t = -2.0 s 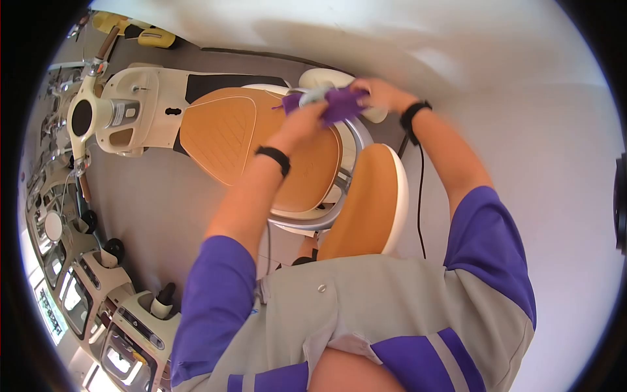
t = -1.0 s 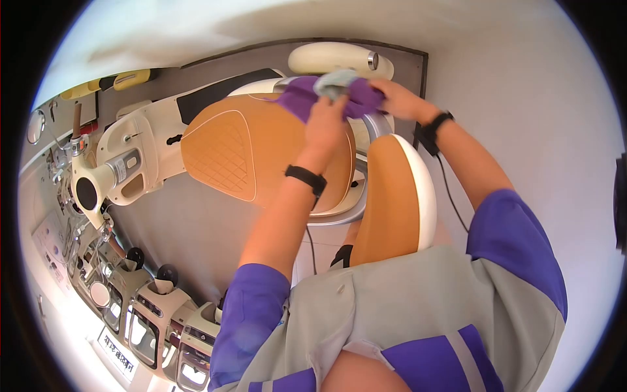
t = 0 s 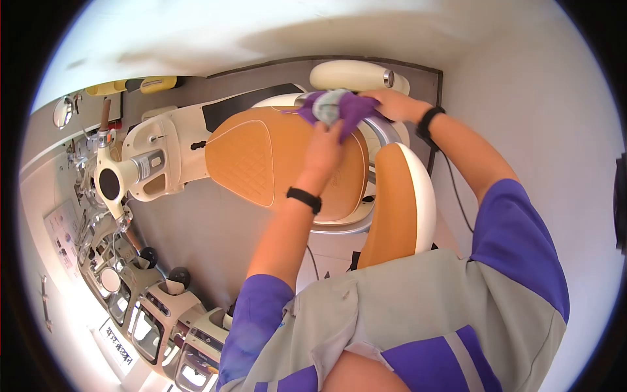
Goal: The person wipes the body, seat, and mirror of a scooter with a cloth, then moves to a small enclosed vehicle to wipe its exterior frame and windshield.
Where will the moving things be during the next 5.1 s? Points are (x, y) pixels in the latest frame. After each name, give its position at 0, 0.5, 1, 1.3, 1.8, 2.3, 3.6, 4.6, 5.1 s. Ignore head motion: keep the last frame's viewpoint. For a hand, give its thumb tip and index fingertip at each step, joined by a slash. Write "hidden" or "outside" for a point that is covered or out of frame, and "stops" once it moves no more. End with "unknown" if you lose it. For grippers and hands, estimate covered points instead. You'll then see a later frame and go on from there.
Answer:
purple and grey cleaning cloth bundle: (335, 108) (389, 159) (396, 275) (394, 277) (385, 357) (525, 391) (603, 256) (607, 250) hidden
left hand: (336, 143)/(339, 121) (367, 204)/(375, 182) (369, 298)/(371, 284) (380, 290)/(378, 280) (377, 347)/(381, 350) (514, 380)/(521, 391) (593, 260)/(602, 255) (600, 251)/(602, 240) unknown
right hand: (373, 107)/(357, 99) (425, 148)/(414, 129) (415, 292)/(418, 286) (405, 292)/(414, 286) (391, 362)/(396, 364) (518, 390)/outside (598, 266)/(605, 260) (603, 264)/(608, 260) (610, 251)/(614, 243)

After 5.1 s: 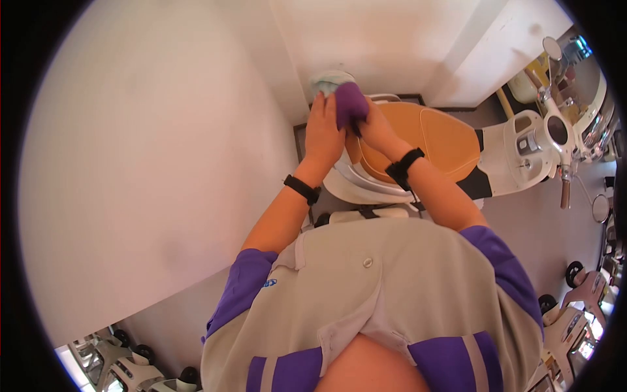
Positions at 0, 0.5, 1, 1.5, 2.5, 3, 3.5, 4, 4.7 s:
purple and grey cleaning cloth bundle: (343, 98) (350, 77) (358, 120) (334, 129) (304, 113) (306, 92) (333, 69) (360, 109) (411, 134)
left hand: (338, 123)/(332, 95) (348, 94)/(344, 67) (351, 141)/(357, 117) (339, 165)/(336, 153) (302, 126)/(308, 117) (297, 100)/(302, 91) (321, 73)/(325, 72) (355, 130)/(363, 102) (412, 156)/(413, 139)
right hand: (355, 121)/(347, 105) (352, 90)/(351, 80) (365, 147)/(362, 133) (346, 152)/(330, 143) (325, 115)/(305, 105) (323, 100)/(311, 87) (350, 81)/(348, 73) (356, 114)/(348, 108) (428, 149)/(425, 133)

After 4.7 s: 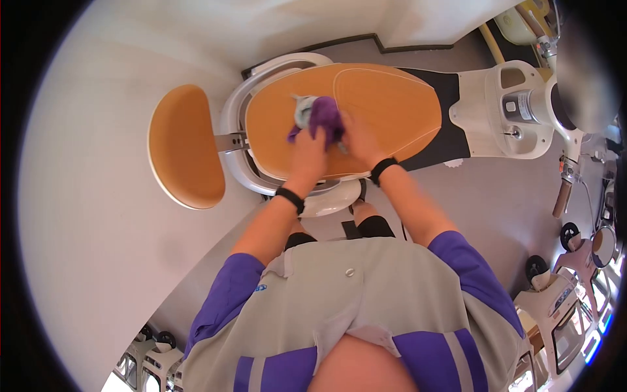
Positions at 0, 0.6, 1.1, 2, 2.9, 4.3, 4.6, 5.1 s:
purple and grey cleaning cloth bundle: (318, 118) (307, 120) (343, 91) (340, 126) (549, 197) (568, 197) (571, 191) (573, 188)
left hand: (322, 148)/(320, 126) (297, 145)/(299, 135) (340, 113)/(341, 92) (339, 159)/(334, 138) (529, 208)/(535, 194) (560, 213)/(564, 204) (569, 222)/(572, 217) (572, 202)/(578, 198)
right hand: (348, 134)/(340, 112) (320, 133)/(300, 117) (360, 86)/(353, 77) (366, 138)/(354, 120) (552, 211)/(564, 202) (568, 208)/(571, 198) (564, 192)/(569, 185) (566, 195)/(565, 189)

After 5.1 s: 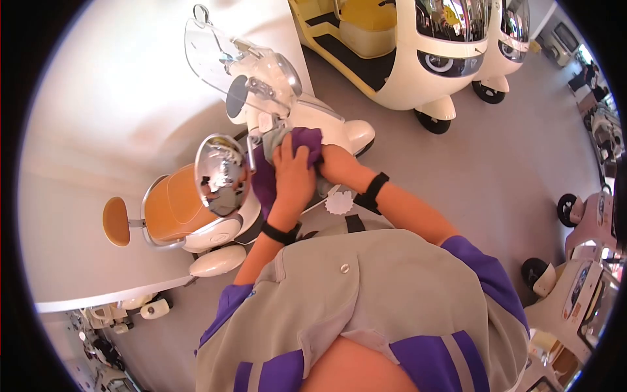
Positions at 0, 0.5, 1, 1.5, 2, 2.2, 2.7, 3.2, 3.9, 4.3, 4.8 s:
purple and grey cleaning cloth bundle: (292, 149) (368, 91) (375, 55) (346, 83) (267, 189) (263, 210) (312, 157) (271, 262) (428, 55) outside outside
left hand: (306, 164)/(307, 151) (365, 88)/(356, 84) (365, 45)/(358, 32) (338, 102)/(327, 92) (243, 216)/(226, 198) (263, 236)/(250, 224) (317, 189)/(309, 171) (255, 304)/(245, 289) (400, 58)/(396, 46) outside outside
right hand: (317, 163)/(317, 159) (379, 88)/(375, 77) (387, 57)/(371, 52) (362, 71)/(341, 69) (292, 175)/(275, 170) (280, 188)/(269, 189) (322, 123)/(309, 123) (298, 219)/(283, 225) (450, 43)/(443, 35) outside outside

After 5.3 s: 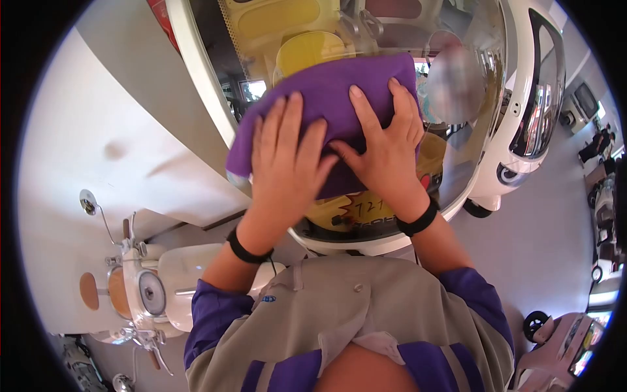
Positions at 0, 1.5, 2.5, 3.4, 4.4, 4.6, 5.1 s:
purple and grey cleaning cloth bundle: (328, 113) (284, 97) (323, 204) (448, 197) (415, 179) (371, 125) (226, 14)
left hand: (326, 160)/(318, 120) (254, 126)/(248, 86) (305, 218)/(303, 197) (442, 210)/(453, 198) (391, 196)/(400, 179) (322, 150)/(333, 119) (187, 61)/(186, 23)
right hand: (342, 143)/(349, 92) (358, 120)/(321, 88) (368, 214)/(347, 204) (450, 208)/(468, 194) (439, 200)/(445, 173) (429, 150)/(426, 120) (315, 7)/outside

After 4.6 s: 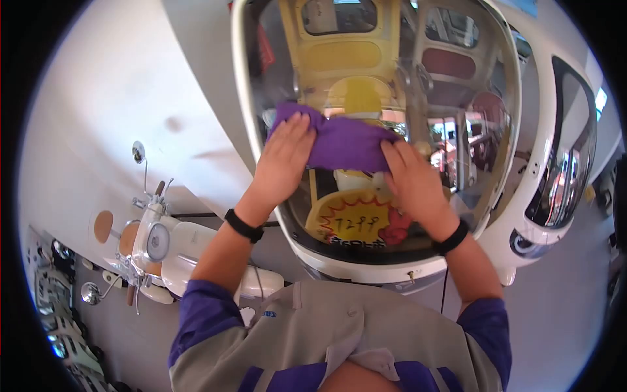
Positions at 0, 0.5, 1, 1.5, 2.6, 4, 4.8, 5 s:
purple and grey cleaning cloth bundle: (338, 140) (259, 53) (255, 89) (278, 194) (273, 210) (305, 241) (459, 246) (460, 245)
left hand: (301, 153)/(312, 132) (236, 77)/(238, 53) (234, 107)/(242, 83) (270, 206)/(263, 187) (272, 224)/(269, 202) (291, 256)/(298, 249) (452, 258)/(460, 249) (453, 256)/(462, 248)
right hand: (391, 171)/(385, 142) (304, 55)/(292, 42) (298, 102)/(282, 84) (299, 205)/(284, 184) (277, 222)/(267, 212) (314, 247)/(307, 240) (472, 259)/(476, 245) (468, 265)/(476, 249)

